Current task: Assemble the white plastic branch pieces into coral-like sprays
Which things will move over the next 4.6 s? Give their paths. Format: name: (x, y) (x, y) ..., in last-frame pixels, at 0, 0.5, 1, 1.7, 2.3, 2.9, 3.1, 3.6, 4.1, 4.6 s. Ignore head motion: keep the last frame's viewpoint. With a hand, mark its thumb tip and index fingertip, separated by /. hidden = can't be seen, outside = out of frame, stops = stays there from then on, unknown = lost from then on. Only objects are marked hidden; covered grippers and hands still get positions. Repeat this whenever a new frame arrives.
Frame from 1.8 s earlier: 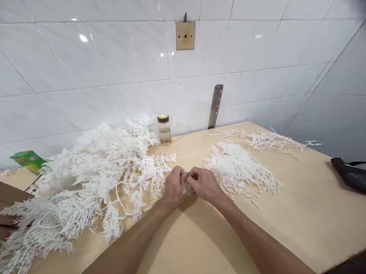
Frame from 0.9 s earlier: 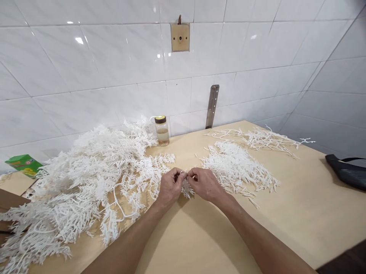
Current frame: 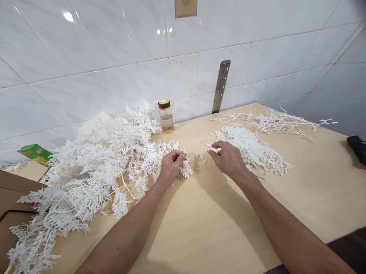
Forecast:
white plastic branch with leafy sprigs: (185, 167) (191, 170) (184, 164) (187, 167) (190, 168) (195, 168) (194, 169) (196, 173) (194, 170) (194, 173)
left hand: (187, 154)/(185, 158) (192, 156)/(190, 159) (183, 151)/(180, 155) (187, 151)/(186, 156) (186, 161)/(189, 159) (194, 165)/(193, 166) (194, 166)/(192, 167) (198, 170)/(193, 173) (197, 165)/(193, 169) (196, 168)/(194, 171)
right hand: (210, 151)/(211, 150) (195, 159)/(194, 162) (203, 157)/(199, 158) (195, 161)/(194, 163) (192, 161)/(194, 164) (193, 159)/(197, 163) (194, 161)/(197, 164) (195, 162)/(197, 167) (199, 161)/(199, 165) (198, 165)/(196, 168)

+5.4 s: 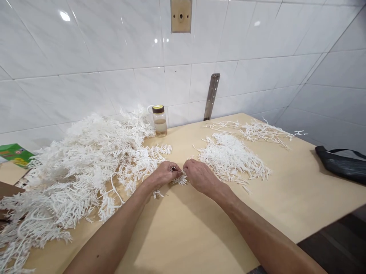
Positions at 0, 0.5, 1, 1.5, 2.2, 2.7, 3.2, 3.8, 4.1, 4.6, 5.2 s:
white plastic branch with leafy sprigs: (181, 179) (183, 176) (184, 181) (184, 176) (178, 169) (181, 171) (180, 170) (182, 165) (181, 168) stops
left hand: (181, 174)/(181, 176) (184, 171)/(183, 174) (186, 175)/(184, 178) (187, 170)/(183, 173) (179, 163)/(176, 167) (184, 163)/(181, 164) (180, 162)/(177, 152) (183, 164)/(185, 163) (184, 164)/(184, 165) (184, 164)/(182, 165) (181, 165)/(182, 165)
right hand: (191, 170)/(186, 172) (186, 168)/(184, 169) (193, 165)/(190, 169) (186, 169)/(188, 173) (194, 163)/(194, 165) (184, 166)/(183, 170) (186, 166)/(191, 172) (184, 161)/(190, 169) (185, 162)/(189, 170) (184, 163)/(189, 166) (185, 165)/(185, 167)

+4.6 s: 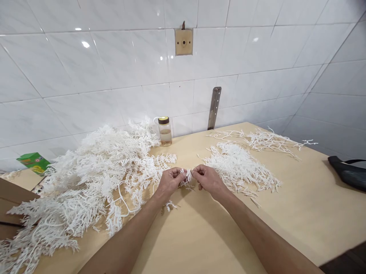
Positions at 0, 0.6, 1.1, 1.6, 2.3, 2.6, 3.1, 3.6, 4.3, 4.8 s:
white plastic branch with leafy sprigs: (187, 177) (186, 178) (186, 177) (186, 176) (187, 179) (187, 181) (185, 179) (186, 181) (185, 181) (187, 185)
left hand: (189, 174)/(188, 174) (187, 175)/(188, 175) (190, 176)/(189, 179) (189, 175)/(185, 182) (190, 176)/(187, 182) (192, 175)/(188, 182) (189, 174)/(185, 180) (191, 174)/(187, 182) (186, 175)/(185, 180) (192, 178)/(190, 186)
right hand: (190, 173)/(194, 176) (190, 174)/(191, 177) (192, 176)/(192, 177) (192, 176)/(192, 177) (193, 174)/(190, 178) (207, 167)/(205, 165) (191, 175)/(191, 178) (207, 164)/(208, 165) (191, 179)/(191, 184) (209, 166)/(205, 164)

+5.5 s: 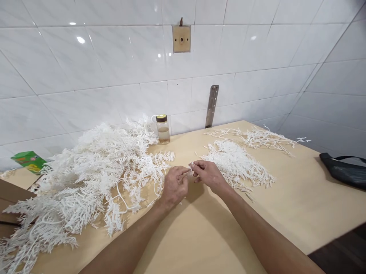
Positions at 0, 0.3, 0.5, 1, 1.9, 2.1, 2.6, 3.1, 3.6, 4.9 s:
left hand: (185, 177)/(190, 169) (188, 169)/(187, 171) (188, 170)/(184, 175) (187, 168)/(182, 175) (186, 170)/(183, 176) (187, 170)/(182, 179) stops
right hand: (189, 165)/(191, 171) (187, 168)/(185, 171) (188, 171)/(186, 169) (188, 172)/(190, 173) (188, 172)/(187, 171) (189, 173)/(188, 173) (197, 167)/(194, 169) (188, 171)/(186, 171) (189, 171)/(192, 177) (195, 168)/(193, 170)

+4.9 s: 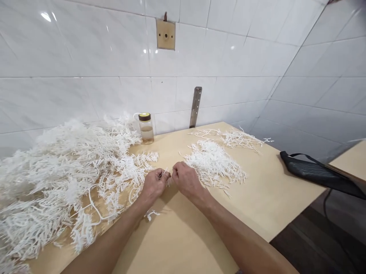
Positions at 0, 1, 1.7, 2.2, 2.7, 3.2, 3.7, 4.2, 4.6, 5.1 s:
white plastic branch with leafy sprigs: (168, 178) (167, 178) (163, 175) (165, 176) (164, 176) (162, 176) (164, 175) (169, 179) (167, 177) (168, 170)
left hand: (171, 173)/(166, 181) (167, 173)/(165, 181) (166, 170)/(165, 177) (167, 171)/(167, 178) (165, 172)/(164, 179) (165, 170)/(164, 178) (165, 170)/(165, 178) (173, 177)/(174, 183) (171, 177)/(172, 179) (164, 171)/(168, 168)
right hand: (179, 168)/(176, 171) (172, 177)/(172, 181) (168, 174)/(167, 179) (168, 175)/(170, 181) (170, 179)/(171, 182) (188, 166)/(188, 168) (170, 176)/(169, 180) (189, 159)/(191, 163) (169, 173)/(169, 172) (184, 157)/(184, 163)

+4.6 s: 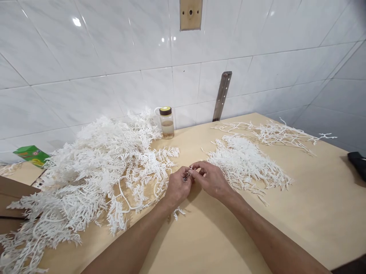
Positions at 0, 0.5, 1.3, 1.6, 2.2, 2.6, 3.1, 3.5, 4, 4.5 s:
white plastic branch with leafy sprigs: (189, 174) (191, 167) (175, 157) (181, 161) (188, 161) (189, 172) (186, 166) (184, 171) (186, 172) (188, 166)
left hand: (193, 174)/(194, 176) (187, 167)/(190, 165) (179, 152)/(178, 160) (184, 157)/(183, 163) (179, 164)/(180, 167) (185, 170)/(186, 162) (169, 160)/(171, 160) (173, 159)/(176, 162) (166, 156)/(166, 162) (169, 167)/(165, 171)
right hand: (192, 170)/(191, 169) (209, 154)/(209, 160) (204, 157)/(195, 160) (193, 163)/(193, 172) (205, 154)/(204, 162) (195, 162)/(193, 169) (203, 155)/(199, 162) (188, 168)/(187, 175) (196, 178)/(199, 185) (204, 167)/(208, 174)

